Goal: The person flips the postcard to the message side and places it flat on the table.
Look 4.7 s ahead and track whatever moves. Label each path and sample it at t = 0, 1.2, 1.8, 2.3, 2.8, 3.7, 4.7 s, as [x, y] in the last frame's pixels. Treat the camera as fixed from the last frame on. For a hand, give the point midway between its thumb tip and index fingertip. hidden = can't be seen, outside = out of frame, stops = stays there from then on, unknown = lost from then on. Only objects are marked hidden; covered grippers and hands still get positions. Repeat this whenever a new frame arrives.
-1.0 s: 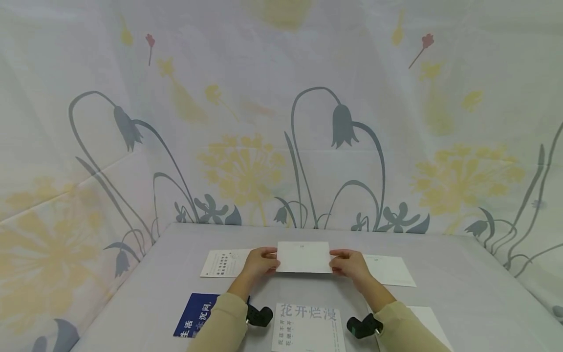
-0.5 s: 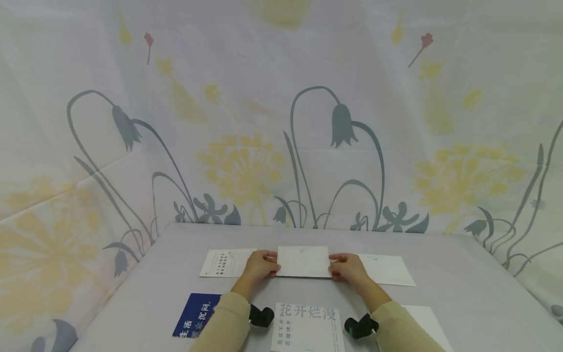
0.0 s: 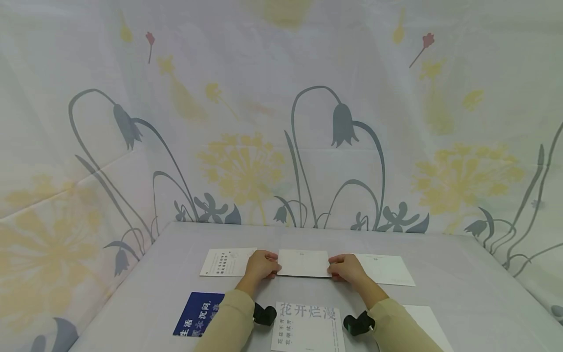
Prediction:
left hand: [282, 263] [282, 257] [280, 274] [283, 301] [284, 326] [284, 334] [286, 319]
right hand: [331, 265] [329, 265] [326, 287] [328, 305] [327, 330] [329, 339] [334, 313]

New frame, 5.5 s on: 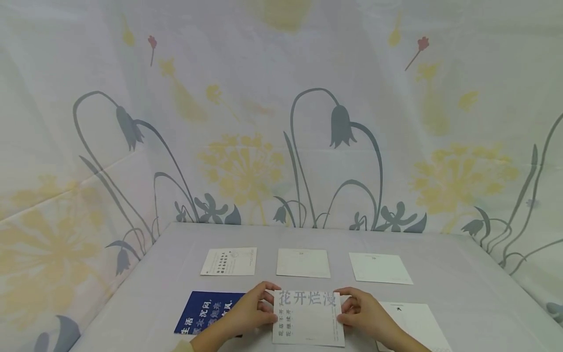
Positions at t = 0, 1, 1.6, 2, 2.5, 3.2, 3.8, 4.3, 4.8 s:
white postcard with large gray Chinese characters: [308, 317] [306, 304] [307, 304] [307, 303] [307, 307] [307, 310] [307, 312] [305, 315] [305, 319]

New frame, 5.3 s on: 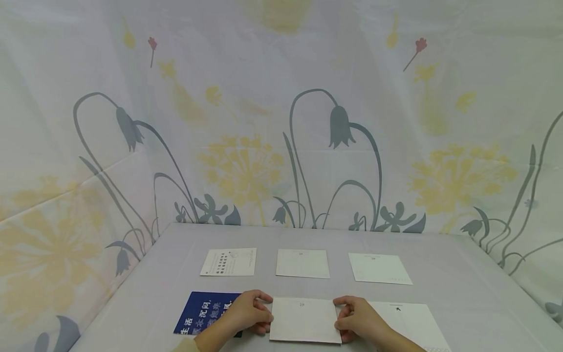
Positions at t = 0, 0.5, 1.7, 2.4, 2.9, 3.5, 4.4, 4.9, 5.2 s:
left hand: [276, 309] [277, 310] [269, 286] [250, 277] [240, 274] [227, 269] [210, 267] [214, 269] [214, 270]
right hand: [337, 315] [338, 315] [318, 292] [297, 281] [283, 276] [269, 262] [250, 259] [246, 265] [247, 269]

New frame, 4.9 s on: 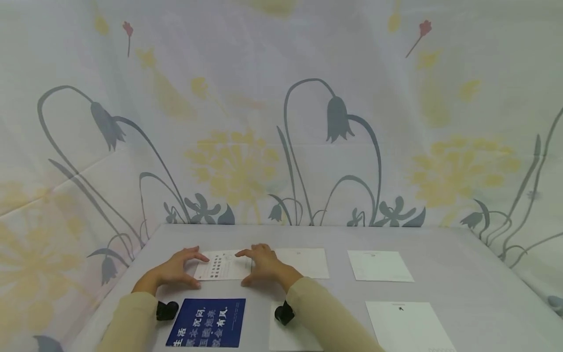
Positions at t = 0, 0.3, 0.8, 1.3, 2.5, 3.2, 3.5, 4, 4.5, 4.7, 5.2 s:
white postcard with small dark Chinese text: [223, 265] [223, 265] [223, 265] [223, 264] [223, 261] [218, 257] [216, 253] [219, 251] stops
left hand: [208, 273] [208, 274] [207, 273] [208, 272] [208, 265] [198, 250] [196, 252] [196, 250] [196, 249] [198, 250] [200, 254]
right hand: [242, 268] [243, 272] [244, 273] [244, 272] [247, 258] [249, 249] [247, 251] [249, 249] [249, 249] [249, 250] [249, 254]

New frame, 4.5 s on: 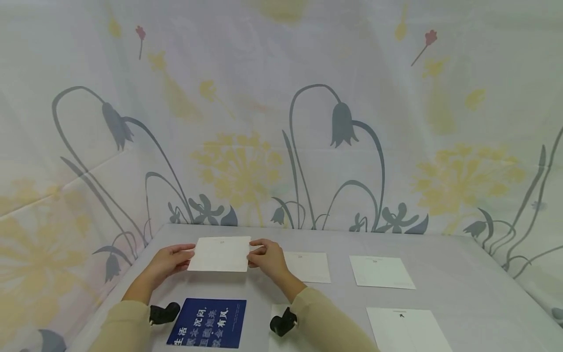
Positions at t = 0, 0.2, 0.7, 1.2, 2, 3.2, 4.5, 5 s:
left hand: [199, 249] [201, 251] [202, 254] [205, 259] [206, 264] [201, 259] [193, 303] [188, 324]
right hand: [251, 251] [251, 252] [251, 256] [252, 259] [252, 263] [244, 262] [229, 298] [230, 325]

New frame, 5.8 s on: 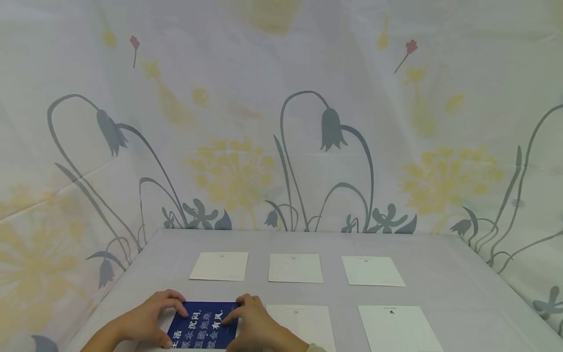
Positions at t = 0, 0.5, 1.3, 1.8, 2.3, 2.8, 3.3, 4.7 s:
blue postcard with a white back: [202, 326] [202, 325] [202, 314] [203, 299] [201, 293] [199, 292] [198, 294] [197, 303]
left hand: [185, 328] [186, 328] [183, 308] [180, 294] [176, 289] [174, 291] [172, 298] [175, 297]
right hand: [227, 338] [228, 333] [235, 302] [238, 297] [236, 294] [236, 293] [237, 289] [234, 297]

